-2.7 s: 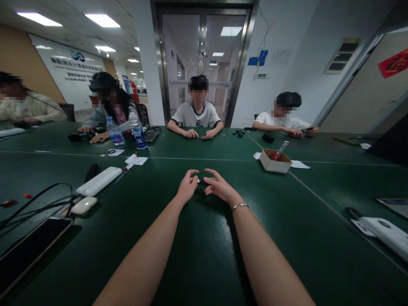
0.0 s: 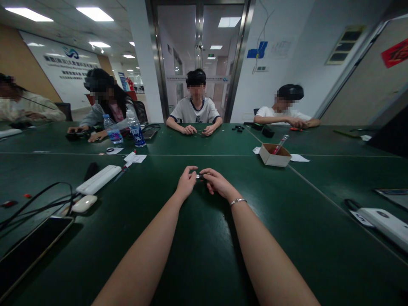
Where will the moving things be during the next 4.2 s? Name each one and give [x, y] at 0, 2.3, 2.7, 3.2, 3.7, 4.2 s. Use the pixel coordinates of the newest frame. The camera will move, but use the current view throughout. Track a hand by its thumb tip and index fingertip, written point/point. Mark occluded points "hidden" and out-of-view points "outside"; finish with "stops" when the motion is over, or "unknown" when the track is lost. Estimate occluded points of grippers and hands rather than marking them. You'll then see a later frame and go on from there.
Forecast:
small black USB adapter: [203, 177] hidden [295, 207] [205, 174] stops

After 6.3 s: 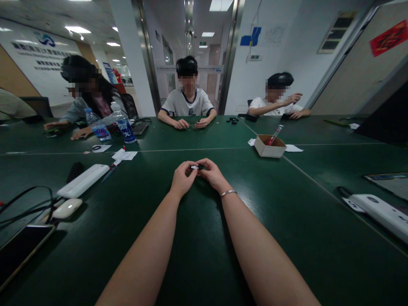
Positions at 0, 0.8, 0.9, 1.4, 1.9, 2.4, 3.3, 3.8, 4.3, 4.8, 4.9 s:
left hand: [196, 170]/[198, 167] [193, 169]/[194, 166] [192, 168]/[193, 165] [192, 167]/[191, 163] [192, 166]/[192, 166] [191, 164]/[191, 169] [190, 163]/[190, 170] [186, 164]/[188, 162] [186, 164]/[186, 160] [188, 164]/[189, 161] [188, 164]/[190, 162]

